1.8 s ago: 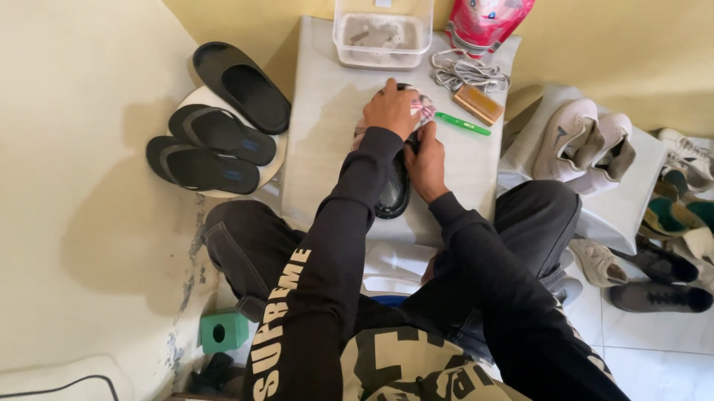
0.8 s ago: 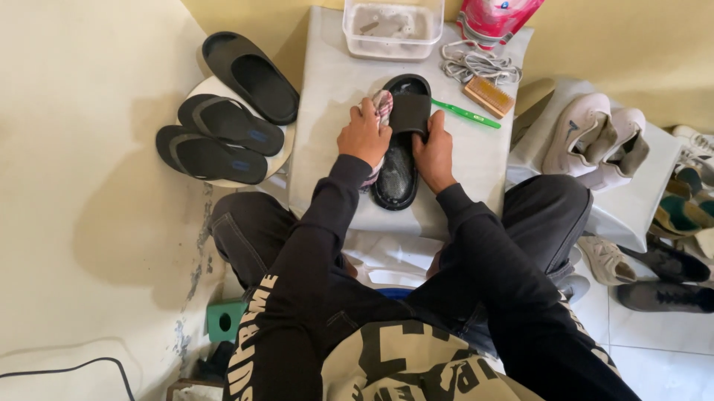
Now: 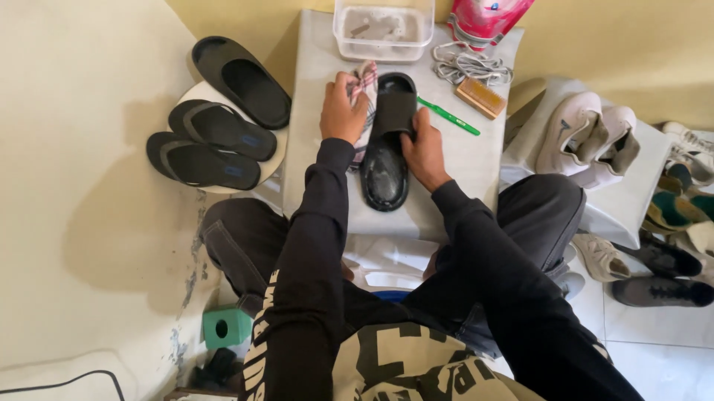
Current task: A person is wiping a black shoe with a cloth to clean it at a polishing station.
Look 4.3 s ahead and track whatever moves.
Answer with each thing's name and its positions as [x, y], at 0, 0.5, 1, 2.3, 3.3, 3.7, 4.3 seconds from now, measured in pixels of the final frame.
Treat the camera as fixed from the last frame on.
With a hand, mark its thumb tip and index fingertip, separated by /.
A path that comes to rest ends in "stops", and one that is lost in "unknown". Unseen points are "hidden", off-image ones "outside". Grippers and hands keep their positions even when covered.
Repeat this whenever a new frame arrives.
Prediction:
black slide sandal: [389, 140] [382, 134] [382, 133] [370, 119] [376, 136] [376, 127] [376, 128]
pink and white plaid cloth: [364, 102] [353, 189] [347, 131] [407, 145] [418, 188] [401, 142] [405, 181]
left hand: [364, 95]/[355, 86] [362, 161]/[354, 149] [349, 107]/[337, 107] [416, 126]/[409, 109] [390, 123]/[367, 91] [387, 116]/[354, 91] [385, 110]/[354, 92]
right hand: [406, 134]/[416, 124] [401, 123]/[410, 113] [402, 125]/[412, 119] [426, 107]/[397, 111] [409, 197]/[406, 171] [402, 157]/[390, 134] [401, 181]/[399, 173]

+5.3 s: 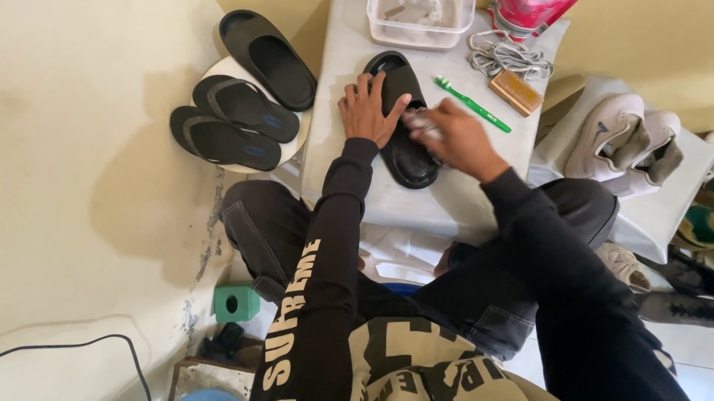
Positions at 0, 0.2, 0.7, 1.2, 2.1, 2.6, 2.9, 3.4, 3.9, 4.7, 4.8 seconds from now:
pink and white plaid cloth: [423, 126] [417, 136] [436, 129] [416, 140] [418, 158] [451, 137] [449, 133] [422, 130] [416, 137] [414, 132] [410, 126]
right hand: [413, 138]/[415, 123] [409, 153]/[410, 140] [440, 127]/[442, 112] [414, 161]/[402, 150] [418, 179]/[405, 173] [404, 132]/[407, 123] [410, 130]/[410, 128] [412, 140]/[407, 128] [415, 168]/[396, 148] [417, 155]/[418, 115] [409, 143]/[413, 112]

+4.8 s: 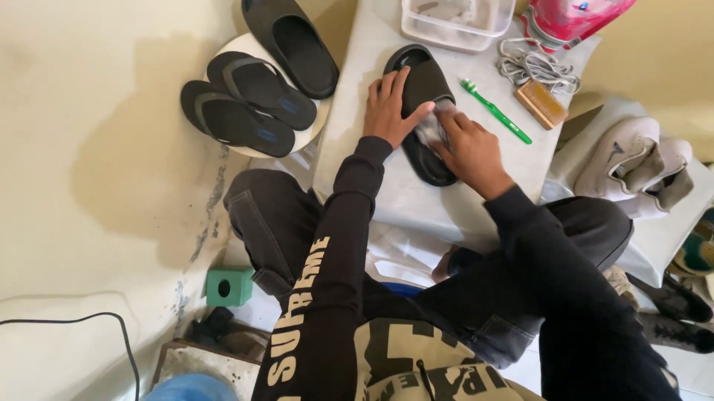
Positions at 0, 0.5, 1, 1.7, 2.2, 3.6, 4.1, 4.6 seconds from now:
pink and white plaid cloth: [435, 126] [435, 127] [436, 142] [434, 141] [434, 137] [458, 180] [434, 170] [489, 173]
right hand: [432, 144]/[439, 112] [427, 148]/[432, 116] [439, 165]/[444, 130] [437, 169]/[442, 134] [426, 124]/[445, 115] [457, 205]/[456, 176] [411, 192]/[413, 170] [476, 195]/[483, 168]

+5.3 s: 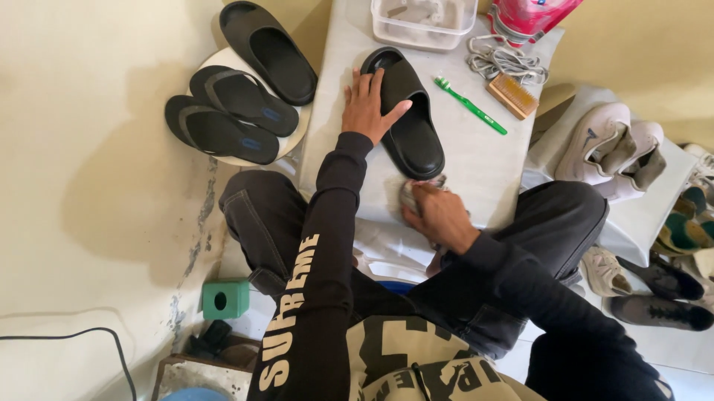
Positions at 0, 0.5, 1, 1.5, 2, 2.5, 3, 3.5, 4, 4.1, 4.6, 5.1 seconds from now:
pink and white plaid cloth: [419, 194] [407, 174] [424, 157] [420, 143] [463, 158] [459, 183] [449, 169] [432, 151] [429, 175] [428, 167] [433, 185] [436, 164]
left hand: [408, 104]/[381, 71] [406, 105]/[382, 72] [407, 106]/[382, 72] [406, 106]/[384, 71] [406, 105]/[383, 71] [407, 105]/[382, 72] [406, 104]/[382, 71] [405, 105]/[381, 72] [406, 105]/[382, 71] [406, 105]/[381, 70] [409, 106]/[379, 73] [348, 63]/[369, 56]
right hand: [405, 208]/[416, 197] [410, 180]/[407, 153] [418, 154]/[424, 130] [413, 120]/[419, 108] [459, 140]/[453, 124] [444, 169]/[439, 158] [432, 162]/[435, 144] [416, 130]/[425, 113] [418, 162]/[418, 145] [416, 145]/[420, 128] [421, 170]/[417, 151] [431, 147]/[433, 129]

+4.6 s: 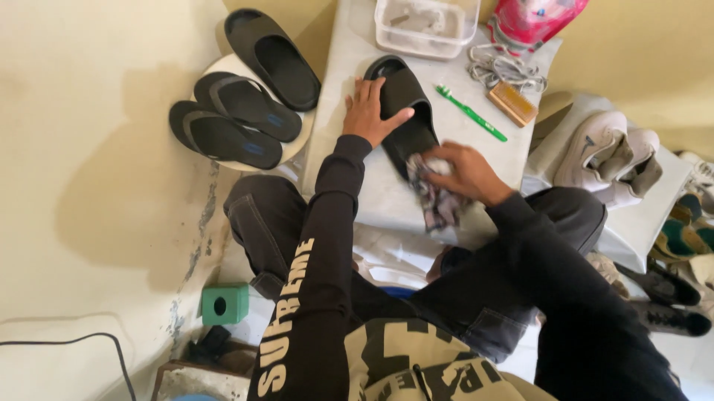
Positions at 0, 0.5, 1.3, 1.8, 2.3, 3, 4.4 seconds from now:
black slide sandal: [404, 118] [400, 116] [402, 116] [409, 121] [418, 131] [420, 140] [410, 155]
pink and white plaid cloth: [436, 190] [439, 170] [407, 163] [460, 161] [455, 111] [457, 131] [447, 147]
left hand: [413, 113]/[384, 80] [354, 70]/[374, 63] [383, 92]/[385, 78] [398, 103]/[408, 70] [401, 105]/[415, 76] [403, 118]/[427, 96] [455, 91]/[447, 90]
right hand: [425, 176]/[421, 157] [434, 153]/[437, 136] [402, 174]/[395, 153] [459, 141]/[461, 128] [453, 96]/[464, 74] [456, 114]/[471, 94] [452, 121]/[454, 112]

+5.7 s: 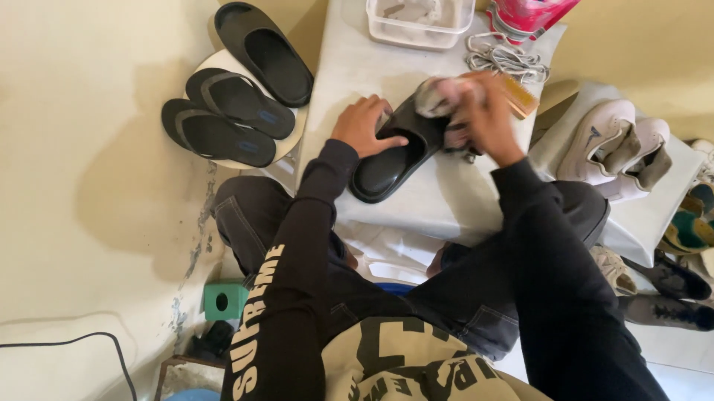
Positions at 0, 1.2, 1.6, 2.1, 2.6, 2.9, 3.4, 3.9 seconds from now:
pink and white plaid cloth: [446, 109] [459, 129] [461, 130] [486, 125] [479, 130] [467, 137] [471, 138] [502, 111]
left hand: [408, 141]/[389, 116] [394, 124]/[399, 116] [390, 129]/[397, 111] [391, 132]/[403, 111] [389, 131]/[402, 112] [388, 131]/[405, 114] [388, 131]/[401, 112] [388, 132]/[399, 115]
right hand: [468, 87]/[464, 82] [440, 111]/[458, 101] [445, 106]/[464, 97] [497, 91]/[501, 80] [469, 103]/[478, 89] [446, 106]/[462, 93] [453, 119]/[471, 100] [504, 72]/[511, 61]

